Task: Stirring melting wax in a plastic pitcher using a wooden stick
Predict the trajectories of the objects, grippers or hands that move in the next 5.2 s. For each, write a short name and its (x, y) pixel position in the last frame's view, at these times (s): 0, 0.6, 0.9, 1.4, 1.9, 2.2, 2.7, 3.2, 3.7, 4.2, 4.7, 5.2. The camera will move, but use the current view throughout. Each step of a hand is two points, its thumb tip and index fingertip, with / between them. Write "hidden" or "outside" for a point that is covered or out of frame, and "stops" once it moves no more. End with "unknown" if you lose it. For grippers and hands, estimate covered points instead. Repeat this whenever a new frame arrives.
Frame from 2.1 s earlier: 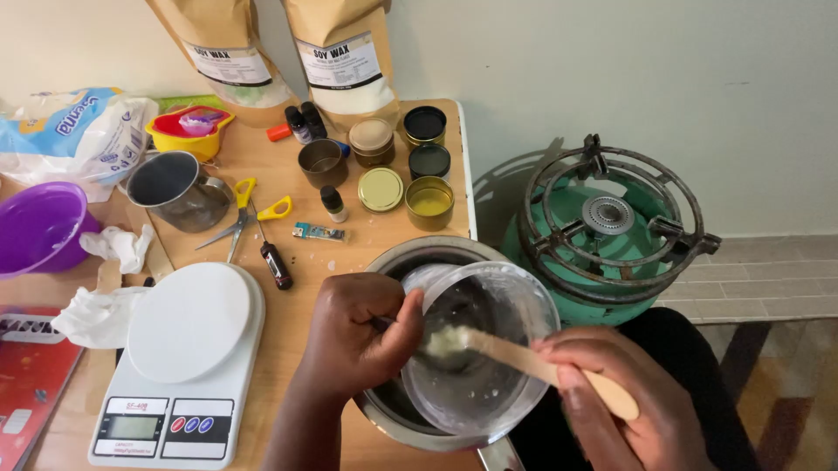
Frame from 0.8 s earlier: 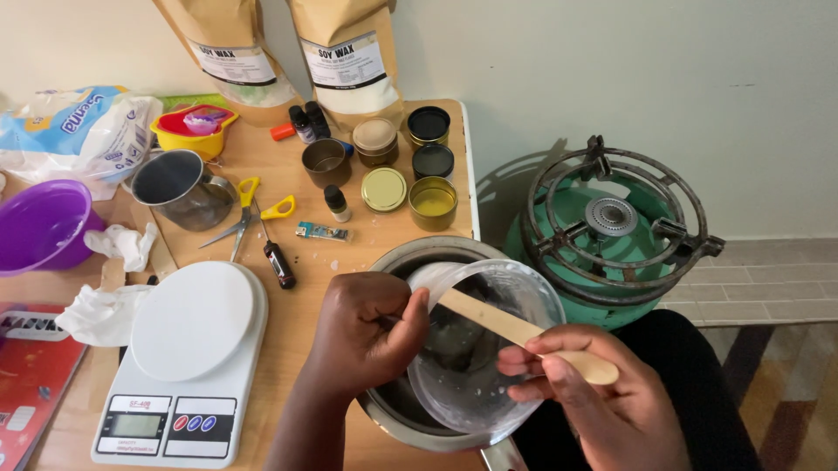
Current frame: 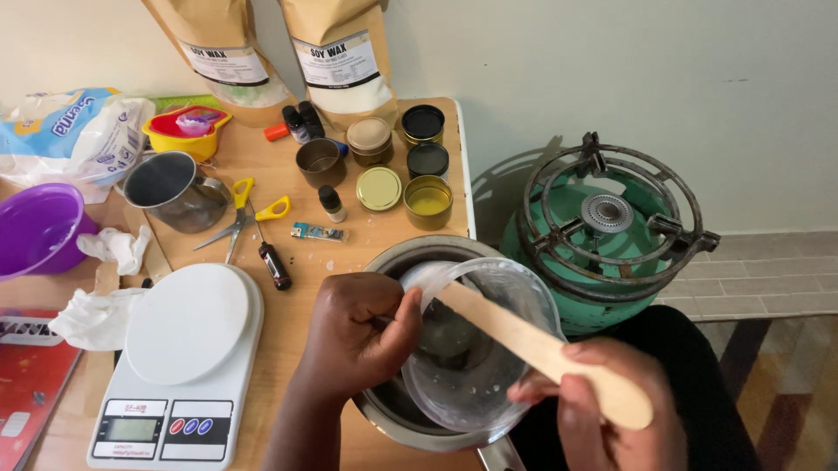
wooden stirring stick: (540, 351) (525, 376) (527, 350) (530, 347) (512, 365) (499, 362) (531, 347) (519, 373) (538, 362) (523, 376) (515, 389) (516, 340)
right hand: (573, 381)/(574, 354) (554, 365)/(547, 381) (573, 354)/(547, 362) (552, 386)/(534, 348) (544, 378)/(514, 352) (528, 371)/(494, 346) (540, 394)/(518, 351) (536, 390)/(525, 386) (568, 375)/(545, 349) (533, 400)/(512, 369) (532, 439)/(509, 405) (525, 382)/(521, 357)

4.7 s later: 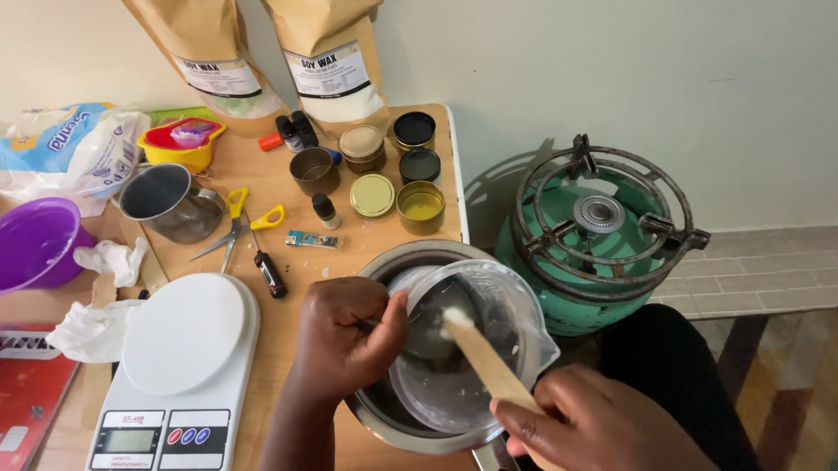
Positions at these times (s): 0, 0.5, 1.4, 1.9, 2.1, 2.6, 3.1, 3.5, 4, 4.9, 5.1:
wooden stirring stick: (508, 390) (505, 341) (531, 355) (506, 366) (512, 363) (545, 359) (486, 369) (496, 388) (522, 380) (509, 353) (497, 352)
right hand: (526, 439)/(503, 406) (514, 383)/(511, 358) (546, 369)/(532, 346) (519, 386)/(489, 352) (537, 417)/(515, 371) (565, 357)/(556, 325) (507, 429)/(483, 379) (508, 435)/(504, 407) (531, 403)/(514, 379) (530, 406)/(489, 358) (506, 408)/(478, 367)

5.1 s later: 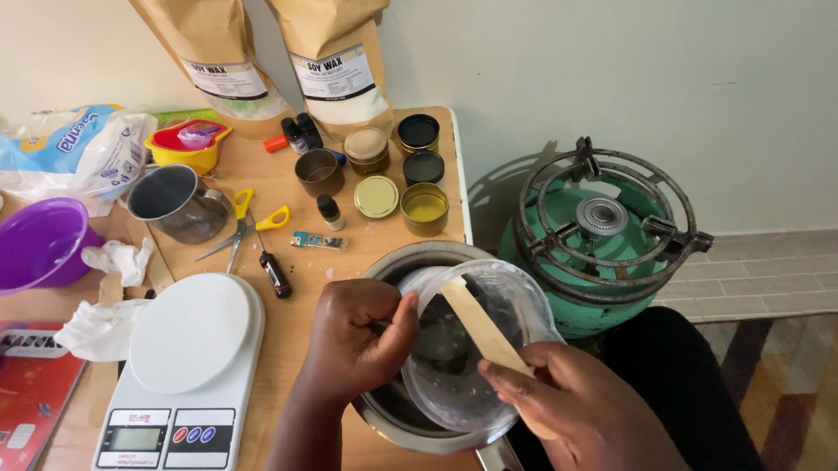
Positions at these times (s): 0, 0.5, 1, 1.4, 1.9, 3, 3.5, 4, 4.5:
wooden stirring stick: (500, 353) (493, 390) (484, 360) (493, 407) (526, 379) (512, 404) (539, 383) (528, 359) (509, 378)
right hand: (509, 409)/(481, 367) (496, 432)/(494, 416) (522, 413)/(480, 383) (482, 467)/(475, 452) (531, 400)/(509, 399) outside/(495, 448) (529, 445)/(527, 417) (561, 356)/(526, 365) (512, 439)/(500, 408)

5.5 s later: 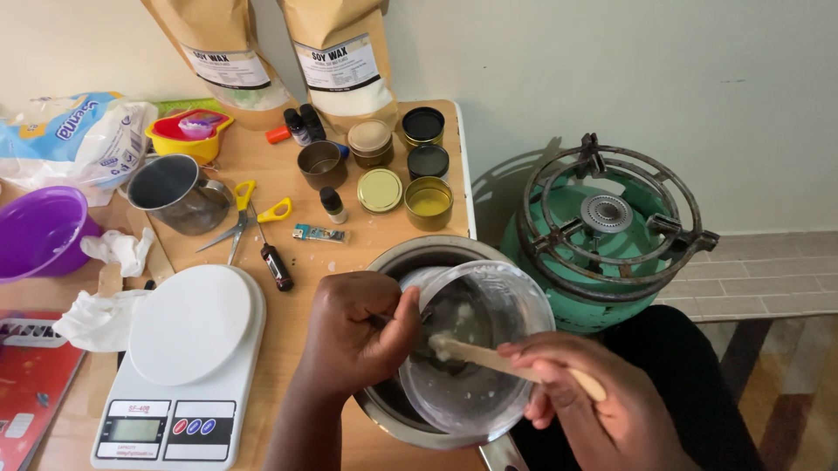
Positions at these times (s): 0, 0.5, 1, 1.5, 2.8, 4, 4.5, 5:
wooden stirring stick: (519, 368) (522, 346) (483, 390) (545, 349) (524, 348) hidden hidden hidden
right hand: (545, 370)/(512, 367) (520, 389)/(515, 377) (515, 456)/(475, 420) (553, 376)/(535, 348) (543, 378)/(525, 343) unknown

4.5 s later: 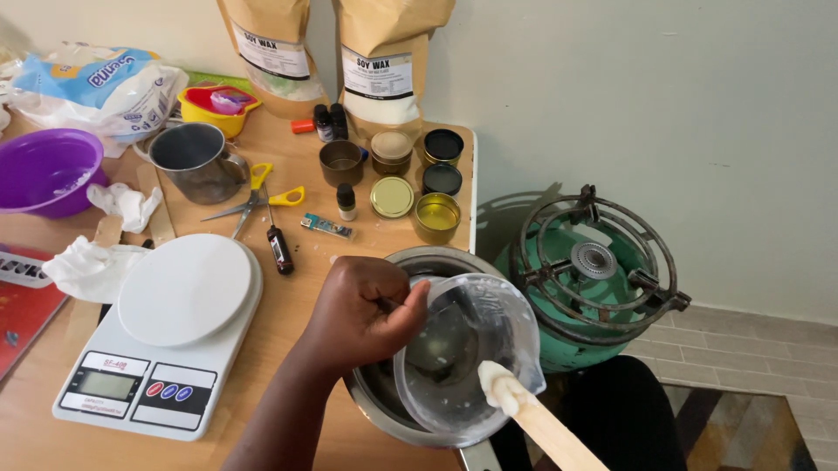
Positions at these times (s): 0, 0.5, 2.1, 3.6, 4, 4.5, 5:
wooden stirring stick: hidden hidden (626, 429) (603, 418) (544, 423) (518, 395) (481, 383)

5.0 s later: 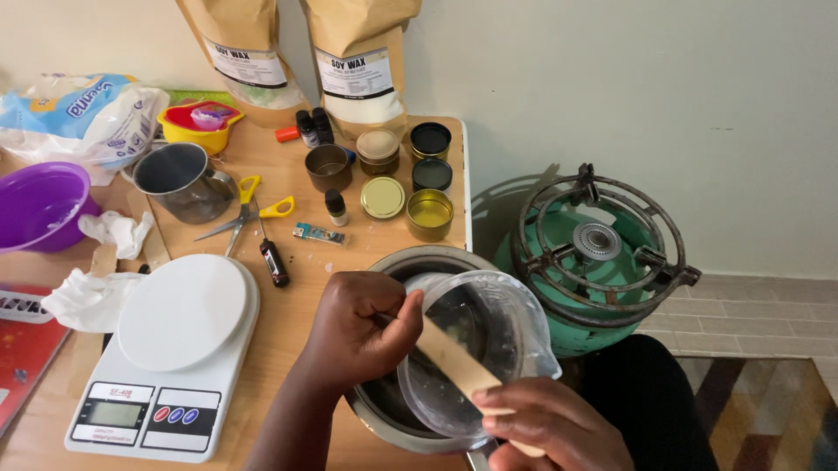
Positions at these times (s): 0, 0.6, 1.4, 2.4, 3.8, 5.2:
wooden stirring stick: (478, 383) (489, 404) (517, 376) (499, 378) (531, 341) (531, 364)
right hand: (498, 459)/(483, 422) (493, 437)/(478, 411) (528, 385)/(508, 368) (526, 456)/(496, 420) (543, 370)/(537, 355) (554, 388)/(531, 362)

